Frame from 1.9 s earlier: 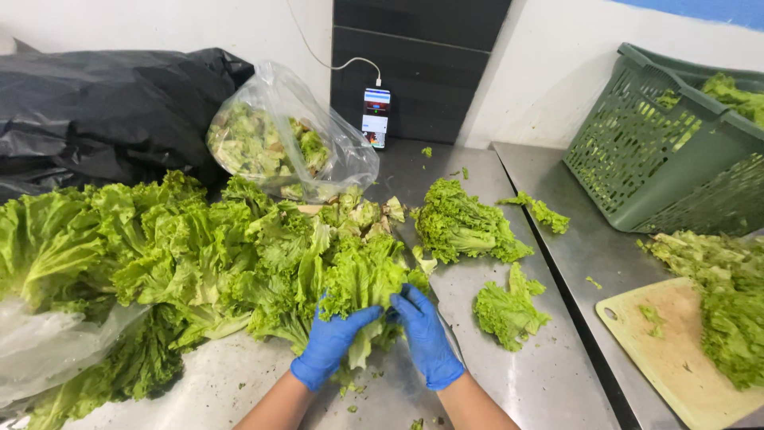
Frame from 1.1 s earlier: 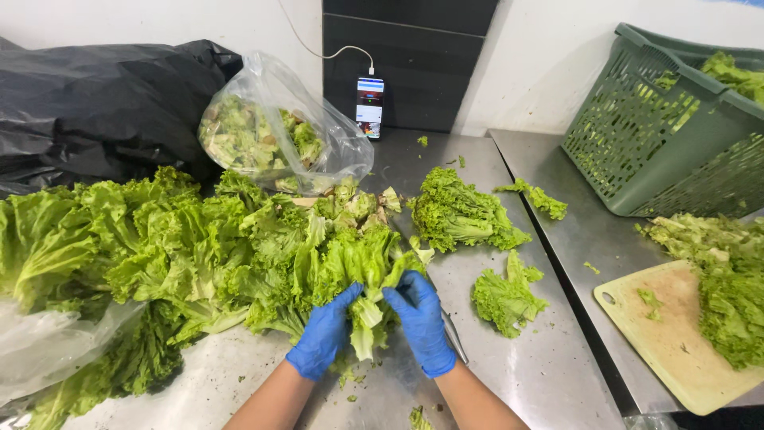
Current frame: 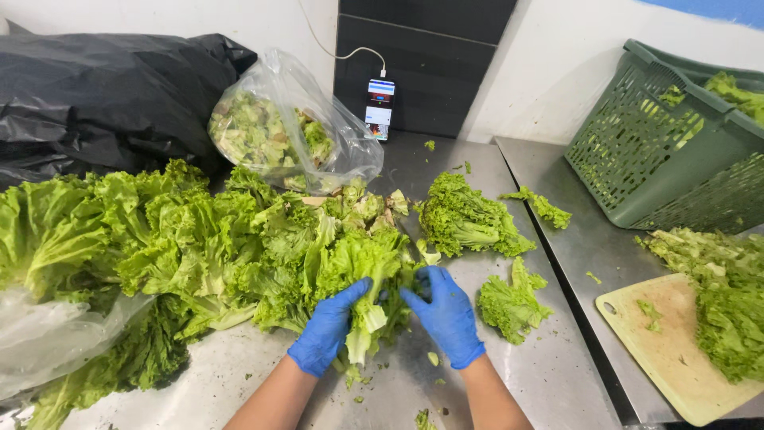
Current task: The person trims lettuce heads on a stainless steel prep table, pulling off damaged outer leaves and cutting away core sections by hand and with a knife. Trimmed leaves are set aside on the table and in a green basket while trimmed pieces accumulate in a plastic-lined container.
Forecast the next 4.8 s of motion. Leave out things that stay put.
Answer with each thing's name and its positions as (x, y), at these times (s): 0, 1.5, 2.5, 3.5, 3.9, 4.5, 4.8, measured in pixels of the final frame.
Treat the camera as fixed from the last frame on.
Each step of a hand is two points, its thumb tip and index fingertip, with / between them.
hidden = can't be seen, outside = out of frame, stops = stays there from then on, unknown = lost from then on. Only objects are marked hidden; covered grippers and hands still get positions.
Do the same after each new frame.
steel chef's knife: hidden (444, 258) (379, 290) (423, 263) (412, 283) (429, 278) (407, 287)
lettuce bunch with pale stems: (362, 284) (343, 284) (340, 292) (358, 286) (360, 285) (368, 292) (364, 291)
left hand: (365, 282)/(379, 280) (355, 280)/(360, 269) (369, 299)/(353, 272) (372, 295)/(371, 286) (367, 295)/(373, 289) (379, 302)/(383, 297) (372, 299)/(379, 298)
right hand: (404, 294)/(419, 277) (418, 281)/(426, 270) (382, 309)/(392, 273) (407, 291)/(425, 259) (400, 290)/(411, 274) (408, 289)/(413, 297) (390, 307)/(401, 286)

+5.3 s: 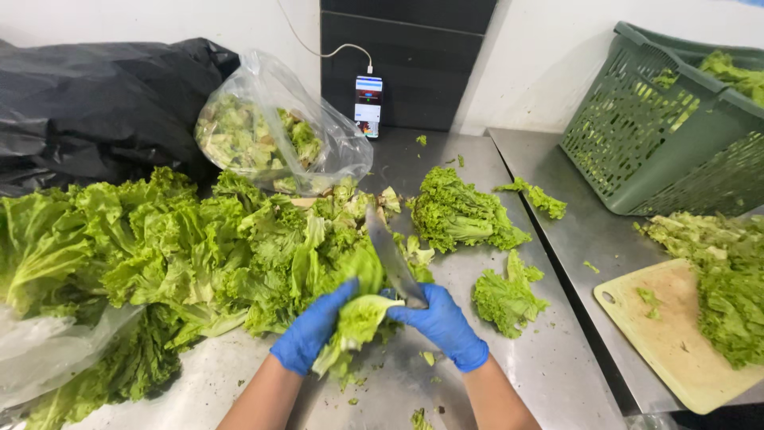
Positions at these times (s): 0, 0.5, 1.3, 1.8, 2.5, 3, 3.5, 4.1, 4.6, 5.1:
steel chef's knife: (405, 282) (376, 281) (381, 283) (416, 256) (414, 263) (438, 257) (421, 256) (423, 250) (439, 248) (437, 261)
lettuce bunch with pale stems: (355, 311) (355, 311) (365, 312) (331, 292) (310, 292) (316, 297) (345, 333) hidden hidden hidden
bunch of green lettuce leaves: hidden hidden hidden hidden hidden hidden hidden (399, 282) (399, 282) (380, 294)
left hand: (357, 285)/(374, 294) (362, 300)/(370, 302) (379, 307)/(386, 308) (336, 280)/(346, 271) (311, 273)/(327, 268) (316, 280)/(334, 275) (353, 351)/(366, 328) outside/(312, 409) (341, 416)/(340, 364) (391, 328)/(361, 275)
right hand: (394, 312)/(401, 292) (389, 303)/(382, 278) (392, 297)/(391, 284) (428, 266)/(428, 240) (415, 288)/(421, 286) (422, 277)/(418, 271) (415, 265)/(424, 262) (418, 259)/(424, 261) (427, 258)/(433, 253) (406, 280)/(409, 274)

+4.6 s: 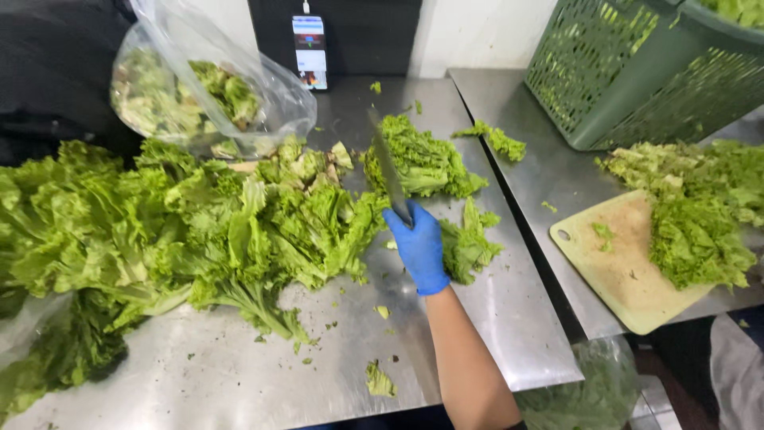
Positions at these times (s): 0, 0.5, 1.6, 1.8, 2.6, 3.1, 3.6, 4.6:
steel chef's knife: (399, 201) (379, 223) (343, 239) (350, 236) (358, 233) (350, 238) (355, 239) (356, 235)
bunch of green lettuce leaves: (356, 235) (336, 253) (320, 263) (322, 263) (324, 262) (326, 259) (322, 258) (338, 276)
left hand: (318, 372)/(313, 325) (349, 287)/(314, 236) (319, 259)/(323, 242) (327, 263)/(328, 242) (319, 263)/(324, 246) (313, 256)/(318, 248) (319, 264)/(313, 243) (337, 276)/(319, 262)
right hand: (387, 212)/(394, 207) (366, 237)/(369, 231) (348, 270)/(347, 257) (353, 263)/(354, 250) (352, 258)/(354, 258) (353, 258)/(355, 260) (353, 259)/(351, 259) (363, 250)/(360, 246)

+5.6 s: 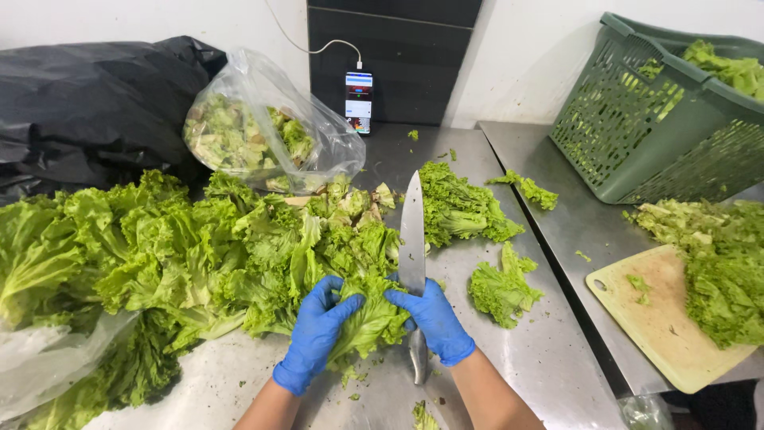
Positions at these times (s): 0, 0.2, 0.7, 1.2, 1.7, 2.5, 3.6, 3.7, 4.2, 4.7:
steel chef's knife: (413, 274) (411, 274) (421, 280) (397, 299) stops
bunch of green lettuce leaves: (370, 315) (370, 312) (292, 268) (275, 278) stops
small bunch of frilly lettuce leaves: (503, 290) (503, 290) (503, 290) (490, 290) (432, 257) (368, 285) (387, 276) (368, 292) (380, 279) (366, 305)
left hand: (359, 300)/(349, 289) (357, 298)/(352, 280) (274, 270)/(223, 249) (325, 282)/(287, 252) (383, 320)/(383, 288) (333, 286)/(342, 279) (352, 296)/(352, 275) (357, 302)/(351, 277) (345, 297)/(344, 282) (361, 304)/(361, 281)
right hand: (389, 293)/(387, 281) (391, 291)/(390, 281) (390, 290)/(397, 264) (476, 285)/(498, 246) (430, 264)/(439, 240) (405, 281)/(396, 261) (401, 280)/(402, 269) (380, 297)/(389, 285) (401, 276)/(401, 257) (388, 305)/(391, 268)

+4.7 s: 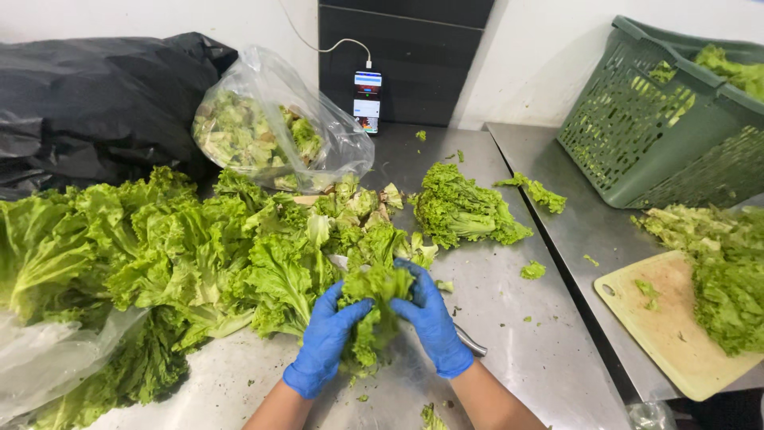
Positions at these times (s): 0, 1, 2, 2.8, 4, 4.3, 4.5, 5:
small bunch of frilly lettuce leaves: (374, 306) (369, 301) (389, 288) (362, 298) (359, 290) (357, 298) (358, 315) (365, 320)
left hand: (368, 304)/(367, 281) (328, 289)/(333, 277) (364, 321)/(372, 297) (340, 291)/(352, 283) (345, 295)/(349, 278) (361, 298)/(321, 249) (372, 324)/(362, 274) (375, 323)/(375, 312)
right hand: (395, 305)/(397, 268) (415, 277)/(402, 265) (438, 268)/(422, 257) (391, 298)/(400, 252) (378, 305)/(387, 281) (404, 287)/(396, 274) (400, 298)/(397, 288) (400, 308)/(391, 281)

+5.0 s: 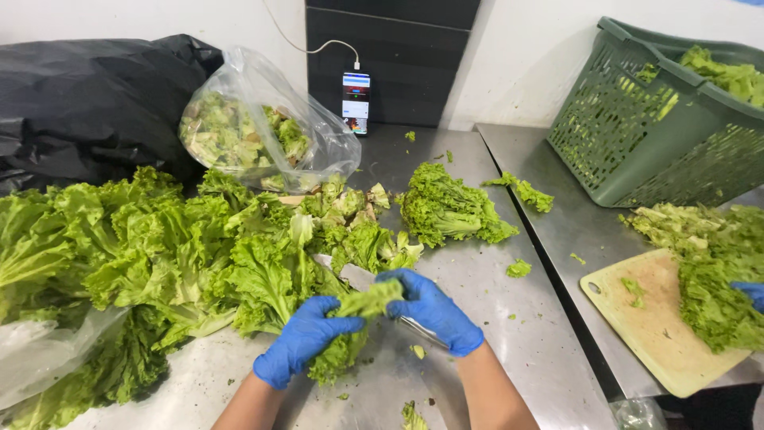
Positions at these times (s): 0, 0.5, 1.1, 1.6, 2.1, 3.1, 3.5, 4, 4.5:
steel chef's knife: (384, 299) (400, 290) (372, 281) (381, 284) (389, 271) (375, 284) (375, 284) hidden hidden
small bunch of frilly lettuce leaves: (352, 320) (338, 304) (355, 324) (364, 332) (358, 325) (381, 300) (378, 292) (386, 290) (375, 294)
left hand: (363, 323)/(364, 312) (332, 290)/(336, 284) (358, 310)/(367, 300) (372, 317)/(378, 304) (364, 315)/(370, 304) (330, 310)/(330, 261) (351, 316)/(341, 258) (335, 310)/(337, 258) (338, 285)/(333, 251)
right hand: (388, 307)/(380, 281) (401, 300)/(408, 267) (380, 298)/(374, 279) (386, 297)/(387, 298) (390, 279)/(397, 275) (389, 289)/(398, 267) (381, 294)/(385, 277) (403, 283)/(403, 262) (396, 286)/(389, 267)

